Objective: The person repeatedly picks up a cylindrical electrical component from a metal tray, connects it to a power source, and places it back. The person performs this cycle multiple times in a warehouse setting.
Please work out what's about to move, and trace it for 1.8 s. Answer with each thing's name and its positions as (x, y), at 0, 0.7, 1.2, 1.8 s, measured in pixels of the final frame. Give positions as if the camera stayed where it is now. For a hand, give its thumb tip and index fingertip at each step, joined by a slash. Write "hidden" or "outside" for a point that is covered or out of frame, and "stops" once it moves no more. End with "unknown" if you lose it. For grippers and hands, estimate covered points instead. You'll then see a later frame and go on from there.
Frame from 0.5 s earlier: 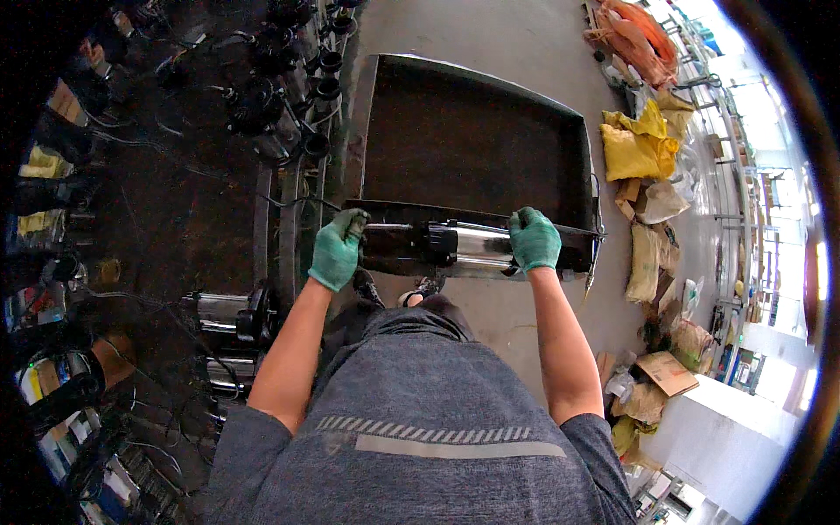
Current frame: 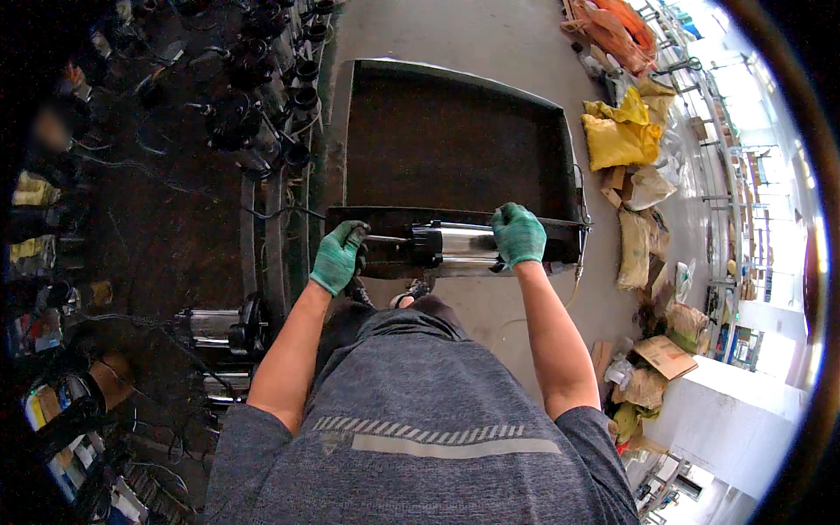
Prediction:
left hand: (362, 230)/(368, 230) (371, 249)/(368, 234) (365, 250)/(367, 230) (355, 235)/(362, 226)

